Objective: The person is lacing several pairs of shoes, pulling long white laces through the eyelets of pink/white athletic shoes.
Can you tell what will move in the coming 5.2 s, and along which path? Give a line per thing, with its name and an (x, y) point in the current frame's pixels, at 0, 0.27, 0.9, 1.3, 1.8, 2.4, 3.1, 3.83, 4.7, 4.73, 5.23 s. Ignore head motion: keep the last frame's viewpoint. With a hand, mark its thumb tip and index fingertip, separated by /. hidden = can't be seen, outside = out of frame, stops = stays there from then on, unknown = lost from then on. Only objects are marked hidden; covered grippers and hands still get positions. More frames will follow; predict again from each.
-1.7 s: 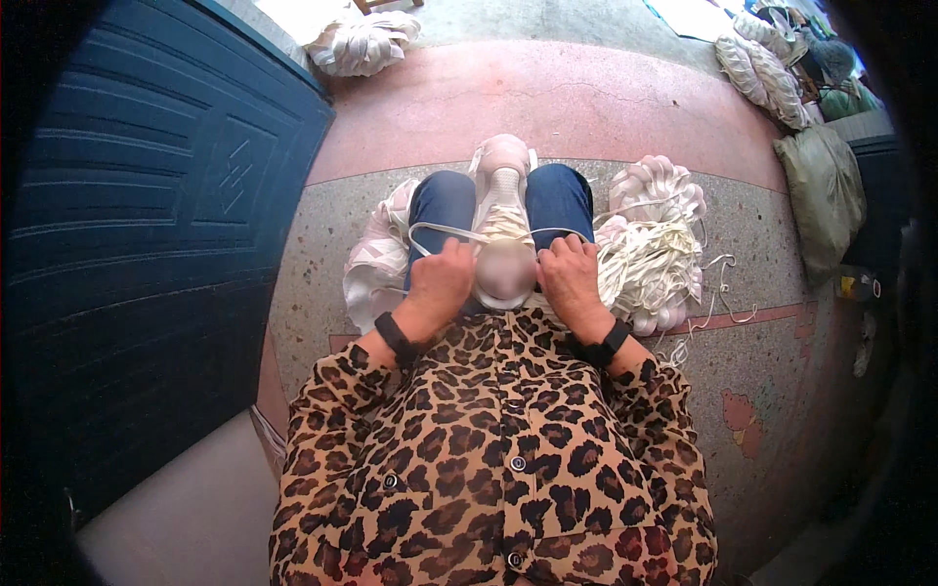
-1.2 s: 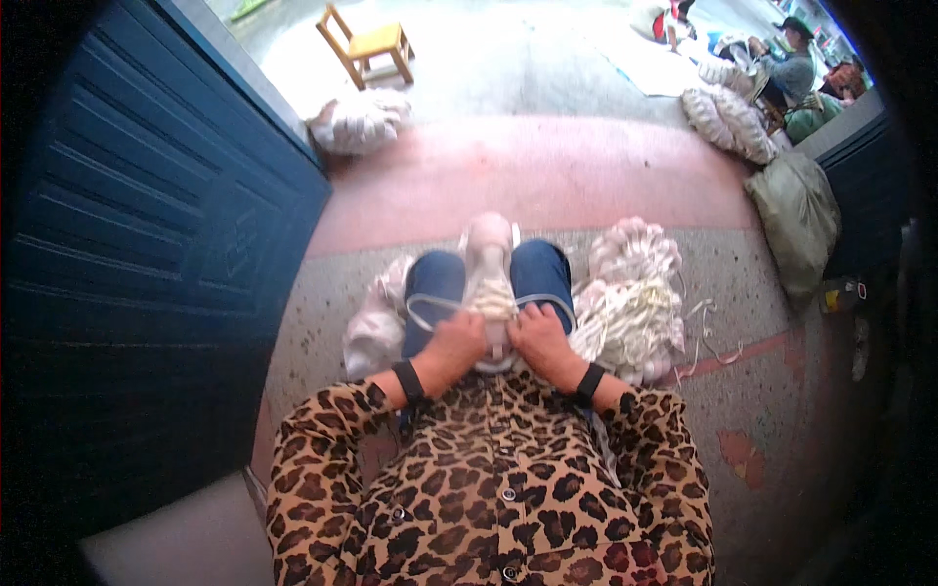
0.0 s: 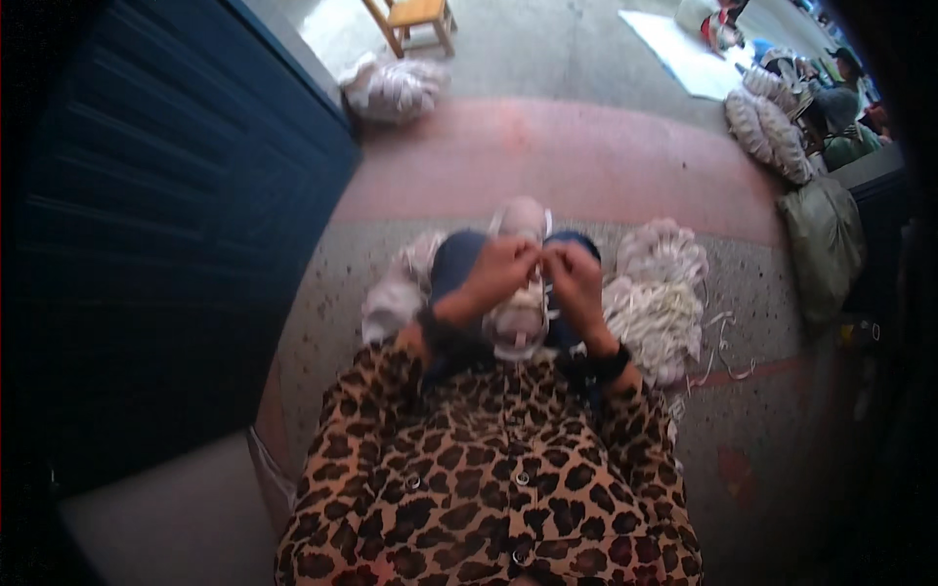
pink and white shoe upper: (388, 308) (388, 308) (407, 342) (382, 329) (387, 297) (433, 272) (441, 275) (451, 276) (573, 296) (573, 297) (494, 234)
unlaced pink and white shoe upper: hidden hidden hidden hidden hidden (370, 326) (383, 317) (398, 313) (348, 259) stops
white shoelace: (528, 286) (522, 293) (522, 290) (509, 290) (547, 302) (547, 302) (547, 302) (547, 302) hidden hidden hidden
left hand: (544, 253)/(541, 264) (453, 236)/(454, 233) (390, 340)/(381, 345) (354, 312)/(349, 321) (408, 254)/(407, 268) (433, 324)/(428, 295) (416, 341)/(419, 326) (420, 301)/(414, 300) (473, 332)/(466, 310) (478, 339)/(474, 311) (472, 291)/(471, 273)
right hand: (547, 259)/(545, 256) (591, 266)/(587, 261) (571, 310)/(568, 305) (525, 315)/(522, 307) (393, 308)/(400, 295) (444, 269)/(439, 261) (476, 306)/(477, 278) (489, 309)/(493, 307) (622, 304)/(600, 273) (619, 304)/(597, 273) (549, 323)/(530, 323)

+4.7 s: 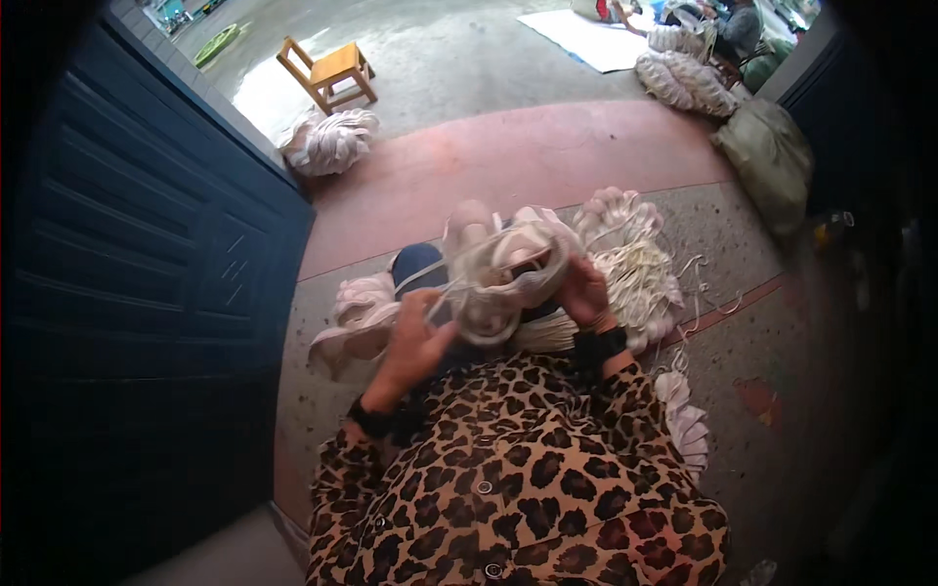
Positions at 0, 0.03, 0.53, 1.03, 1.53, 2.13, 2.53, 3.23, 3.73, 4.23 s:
stack of laced pink and white shoe uppers: (481, 286) (481, 286) (481, 286) (481, 246) (481, 246) (480, 241) (436, 225) (268, 331) (360, 270) (394, 229)
pink and white shoe upper: (525, 261) (526, 262) (433, 226) (432, 258) (420, 254) (418, 241) (371, 224) (350, 246) (336, 263) (360, 232)
left hand: (448, 324)/(436, 307) (454, 327)/(443, 305) (436, 289)/(431, 274) (425, 315)/(427, 294) (424, 297)/(422, 272) (435, 294)/(431, 261) (380, 256)/(382, 239) (172, 325)/(145, 307) (349, 298)/(334, 273) (367, 273)/(359, 250)
right hand: (573, 257)/(545, 240) (570, 258)/(543, 241) (517, 305)/(501, 312) (477, 289)/(460, 304) (482, 291)/(475, 285) (493, 264)/(489, 269) (466, 237)/(465, 232) (171, 188)/(177, 169) (336, 230)/(335, 224) (445, 204)/(428, 219)

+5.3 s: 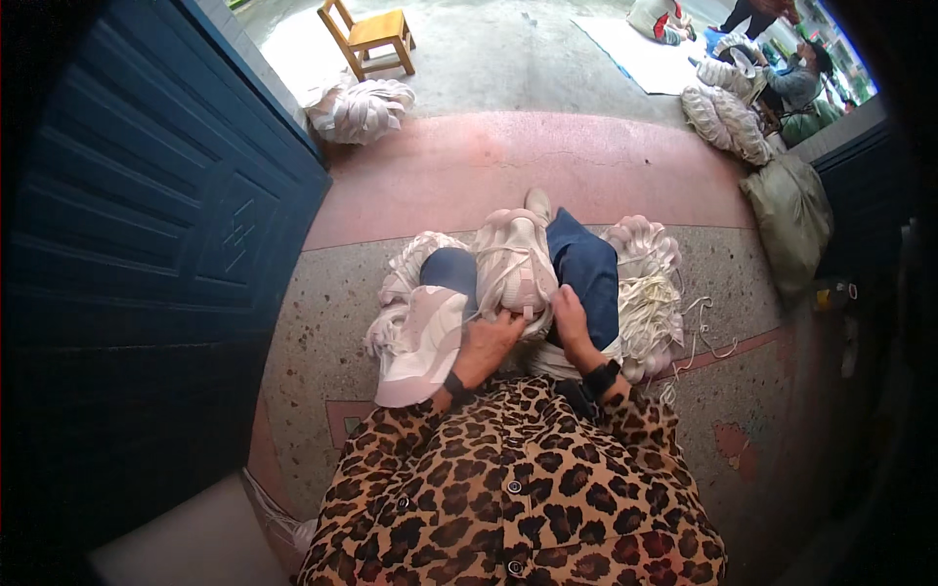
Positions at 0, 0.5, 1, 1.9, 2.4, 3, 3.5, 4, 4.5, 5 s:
stack of laced pink and white shoe uppers: (513, 252) (516, 259) (511, 265) (511, 275) stops
unlaced pink and white shoe upper: (421, 346) (404, 349) (375, 304) stops
long white shoelace: (506, 261) (506, 261) (506, 261) (523, 255) (531, 272) (506, 257) (519, 250) (531, 243) (513, 255) (453, 266)
left hand: (505, 332)/(516, 318) (505, 333)/(511, 321) (389, 329)/(385, 324) (448, 231)/(455, 226) (480, 248)/(481, 247) (290, 297)/(287, 282) (259, 213)/(280, 213) (103, 208)/(112, 197) (513, 256)/(514, 265) (514, 251)/(519, 257)
right hand: (555, 295)/(549, 289) (540, 302)/(549, 298) (537, 299)/(546, 294) (678, 273)/(668, 270) (748, 373)/(745, 372) (756, 351)/(752, 352) (808, 331)/(804, 328) (761, 261)/(755, 252) (532, 264)/(532, 263) (528, 262)/(529, 261)

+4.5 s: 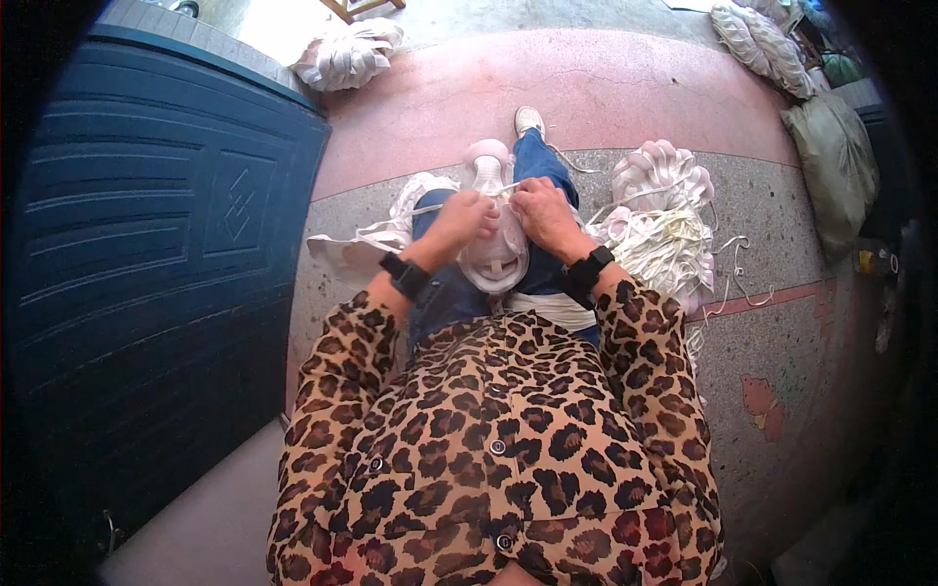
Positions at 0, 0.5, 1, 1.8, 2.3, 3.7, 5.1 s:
pink and white shoe upper: (494, 229) (489, 227) (491, 222) (485, 211) (482, 225) (486, 206) (507, 232)
long white shoelace: (501, 193) (434, 212) (497, 195) (494, 194) (470, 195) (521, 170) (514, 203)
left hand: (488, 202)/(492, 211) (491, 195)/(499, 200) (480, 207)/(483, 200) (453, 245)/(459, 242) (455, 217)/(462, 220) (467, 207)/(462, 207) (505, 190)/(506, 191)
right hand: (514, 209)/(516, 206) (511, 206)/(513, 204) (503, 222)/(513, 208) (489, 304)/(472, 294) (478, 193)/(489, 186) (478, 209)/(484, 215) (514, 177)/(495, 185)

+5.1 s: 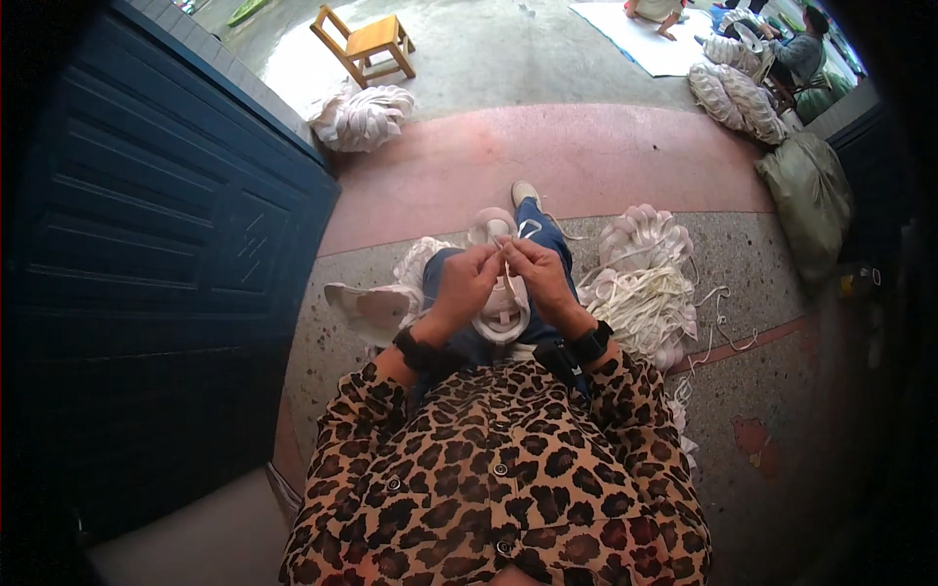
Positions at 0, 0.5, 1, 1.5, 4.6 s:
long white shoelace: (507, 267) (501, 259) (513, 269) (568, 269) hidden
left hand: (500, 257)/(501, 258) (475, 242)/(479, 239) (495, 255)/(490, 248) (490, 252)/(491, 246) (507, 250)/(508, 249)
right hand: (506, 247)/(493, 253) (514, 261)/(504, 255) (539, 274)/(526, 263) (702, 213)/(671, 167) unknown

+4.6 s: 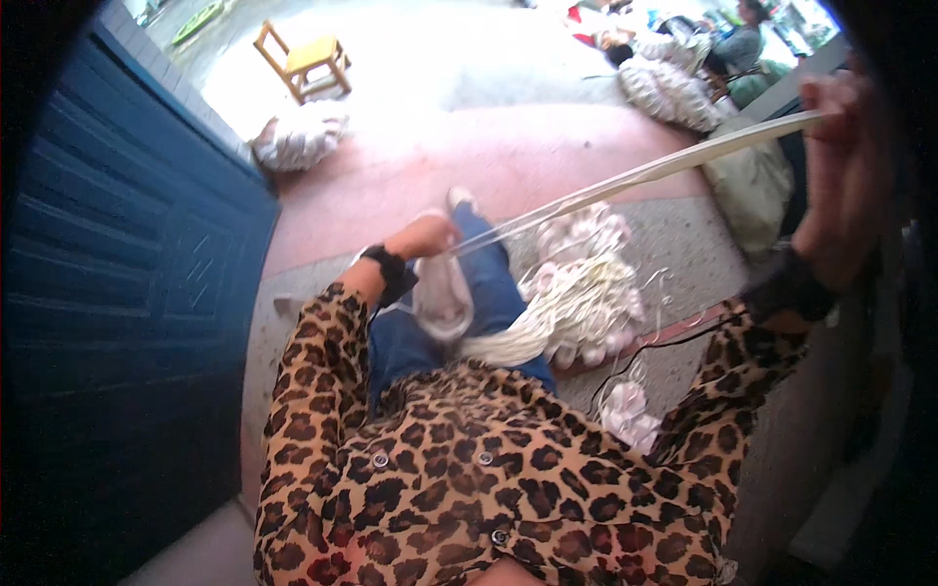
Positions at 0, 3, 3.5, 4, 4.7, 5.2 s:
long white shoelace: hidden hidden hidden (548, 210) (440, 263) (433, 258)
left hand: (445, 244)/(446, 244) (412, 242)/(412, 233) (434, 242)/(416, 233) (383, 190)/(399, 201) (392, 273)/(395, 277) (412, 282)/(411, 285)

